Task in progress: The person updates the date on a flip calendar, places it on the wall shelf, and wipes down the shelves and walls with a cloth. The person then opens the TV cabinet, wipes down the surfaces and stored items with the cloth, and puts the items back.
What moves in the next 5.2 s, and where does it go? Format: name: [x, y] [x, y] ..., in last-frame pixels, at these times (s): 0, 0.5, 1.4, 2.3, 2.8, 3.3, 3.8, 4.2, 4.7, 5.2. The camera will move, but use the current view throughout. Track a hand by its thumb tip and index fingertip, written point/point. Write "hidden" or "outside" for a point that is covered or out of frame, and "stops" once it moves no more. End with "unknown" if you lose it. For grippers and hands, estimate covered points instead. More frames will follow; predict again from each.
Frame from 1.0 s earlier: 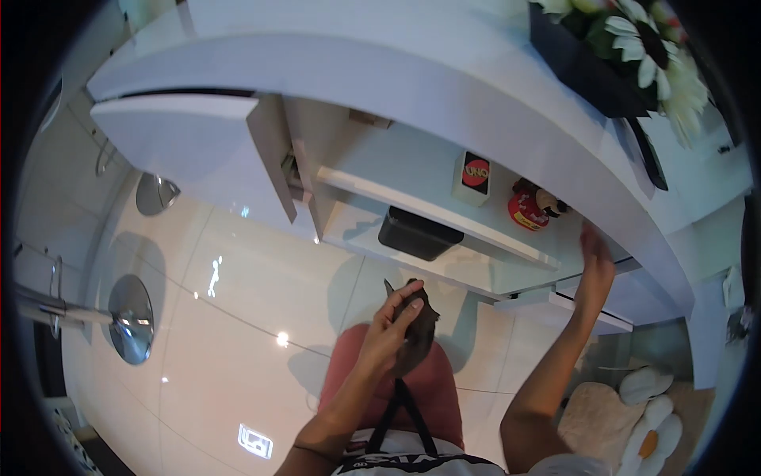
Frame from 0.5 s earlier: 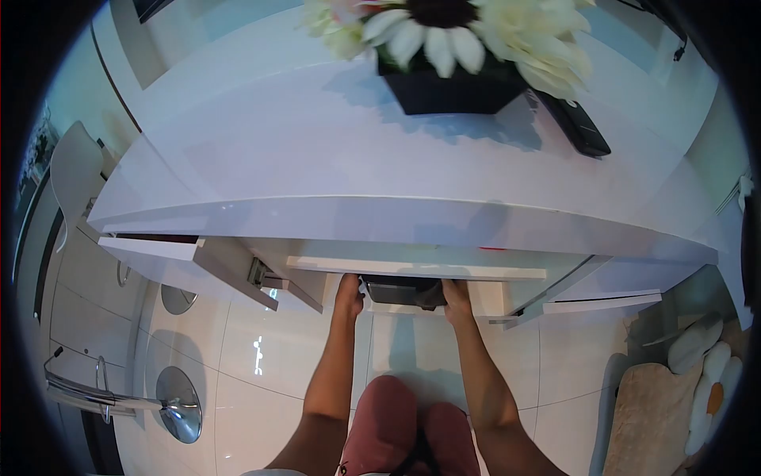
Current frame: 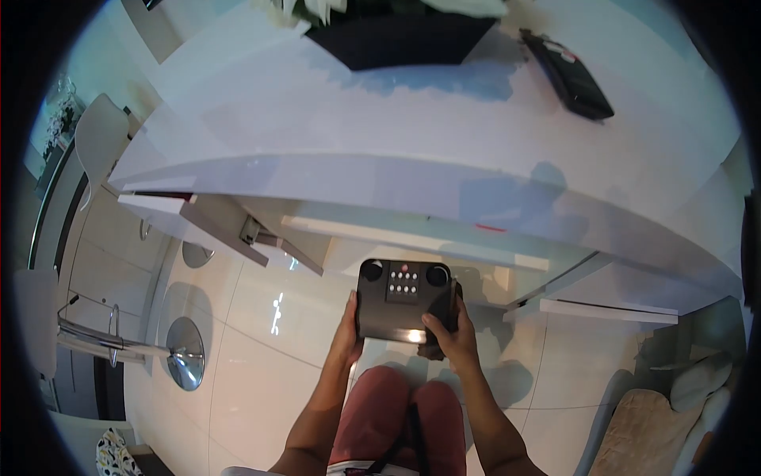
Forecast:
black box-shaped device with buttons: [404, 300] [376, 347] [372, 345] [350, 332] [346, 332] [358, 341] [380, 348] [380, 345] [379, 276] [400, 252]
dark brown cleaning cloth: [433, 349] [399, 380] [357, 354] [478, 227] [350, 217] [410, 281] [434, 361] [404, 384] [425, 311] [446, 261]
left hand: [354, 291]/[374, 289] [351, 340]/[362, 334] [348, 341]/[362, 334] [364, 338]/[355, 323] [363, 338]/[356, 324] [363, 340]/[357, 324] [352, 335]/[363, 332] [354, 332]/[364, 325] [356, 261]/[371, 258] [377, 205]/[387, 206]
right hand: [428, 315]/[444, 294] [396, 358]/[412, 343] [353, 367]/[351, 354] [466, 208]/[475, 196] [337, 210]/[341, 200] [411, 292]/[403, 272] [437, 355]/[444, 348] [424, 357]/[418, 346] [441, 274]/[432, 272] [455, 231]/[456, 229]

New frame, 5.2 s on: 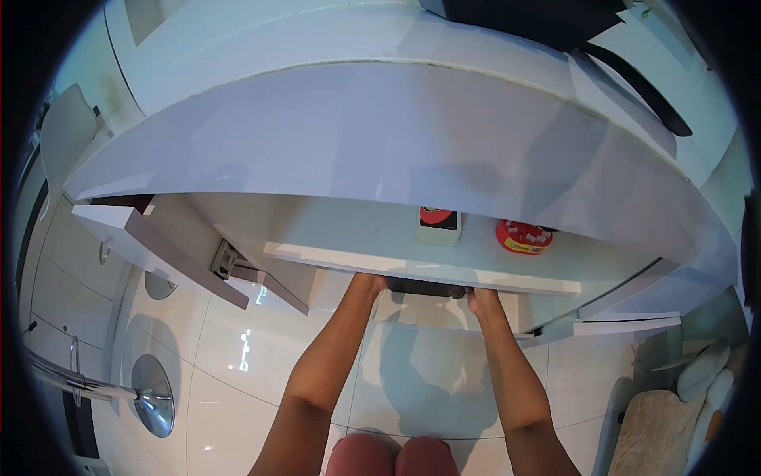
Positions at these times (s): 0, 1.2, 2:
black box-shaped device with buttons: [422, 286] [415, 286] [423, 306]
dark brown cleaning cloth: [459, 292] [441, 308] [306, 364]
left hand: [379, 229]/[389, 231] [378, 256]/[376, 249] [266, 349]/[274, 338]
right hand: [469, 258]/[469, 255] [443, 328]/[416, 314] [324, 357]/[310, 326]

